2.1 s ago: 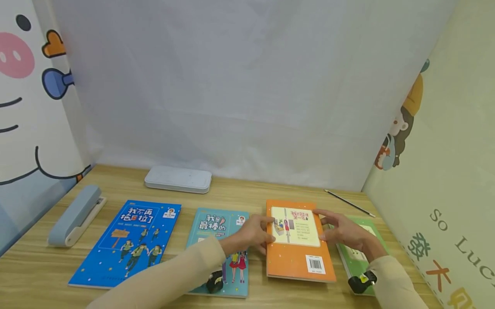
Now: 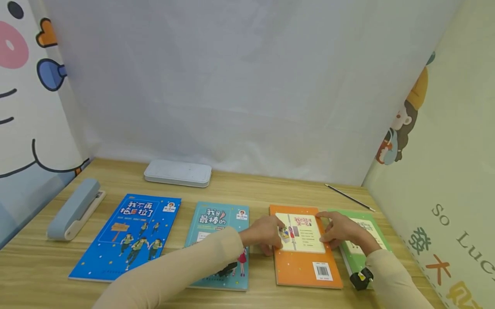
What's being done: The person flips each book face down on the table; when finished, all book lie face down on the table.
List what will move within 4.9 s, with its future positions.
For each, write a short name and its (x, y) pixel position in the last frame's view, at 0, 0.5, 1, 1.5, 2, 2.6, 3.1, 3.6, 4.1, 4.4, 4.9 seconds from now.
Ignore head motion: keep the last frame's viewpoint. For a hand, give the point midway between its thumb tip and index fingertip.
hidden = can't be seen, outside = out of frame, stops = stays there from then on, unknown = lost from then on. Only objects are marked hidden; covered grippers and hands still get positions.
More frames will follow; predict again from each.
left hand: (277, 232) (273, 229) (248, 208) (224, 225) (213, 250) unknown
right hand: (311, 223) (313, 221) (300, 205) (266, 198) (246, 202) (235, 204) (237, 199) (241, 198) (236, 206) (237, 204) (241, 197)

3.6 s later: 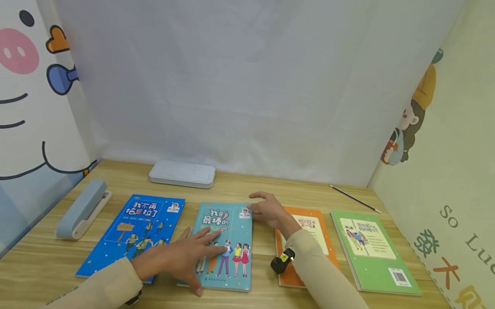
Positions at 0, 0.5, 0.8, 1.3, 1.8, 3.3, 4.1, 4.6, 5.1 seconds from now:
teal book: (220, 245) (220, 245) (220, 245) (221, 238) (226, 224) (227, 200) (229, 195) (229, 193) (233, 191)
right hand: (245, 199) (240, 207) (240, 205) (244, 197) (250, 188) (257, 176) (259, 173) (257, 175) (261, 168)

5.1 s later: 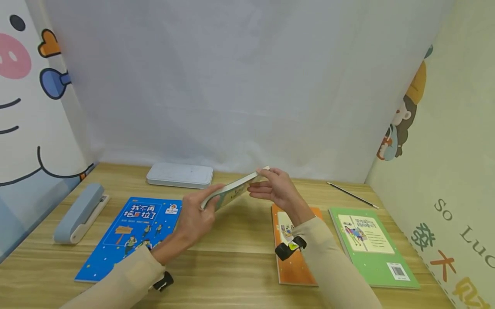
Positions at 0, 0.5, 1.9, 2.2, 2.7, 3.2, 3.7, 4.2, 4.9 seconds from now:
teal book: (230, 191) (233, 184) (223, 186) (222, 186) (222, 188) (223, 191) (224, 200) (223, 208) (224, 212)
left hand: (221, 188) (215, 179) (197, 170) (195, 169) (191, 170) (193, 171) (203, 178) (206, 187) (206, 197)
right hand: (258, 167) (263, 166) (256, 173) (253, 176) (253, 178) (256, 179) stops

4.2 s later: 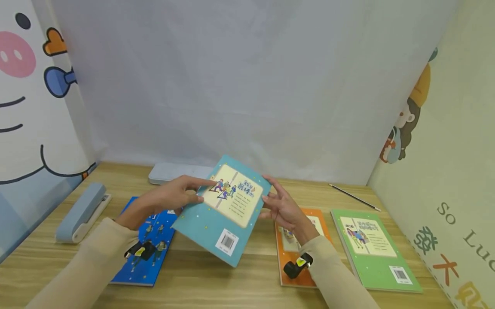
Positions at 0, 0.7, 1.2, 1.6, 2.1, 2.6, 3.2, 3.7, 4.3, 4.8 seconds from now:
teal book: (225, 209) (227, 213) (226, 220) (226, 231) (228, 239) stops
left hand: (209, 188) (209, 197) (207, 209) (207, 221) (211, 229) (212, 231) (208, 229) (182, 211) (146, 224) (142, 236)
right hand: (258, 184) (260, 183) (255, 193) (252, 201) (250, 209) (251, 210) (255, 205) (237, 196) (210, 193) (187, 193)

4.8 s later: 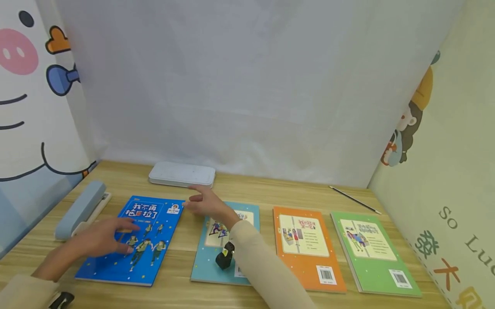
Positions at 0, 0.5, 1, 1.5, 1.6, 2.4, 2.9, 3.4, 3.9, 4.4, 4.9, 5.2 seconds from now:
blue book: (135, 238) (135, 238) (135, 238) (135, 238) (135, 238) (136, 238) (141, 233) (152, 216) (158, 203) (160, 196) stops
left hand: (141, 235) (141, 245) (140, 248) unknown
right hand: (187, 192) (180, 193) (180, 191) (183, 190) (183, 191) (174, 199) (179, 194) (190, 182) (199, 176) (203, 175) stops

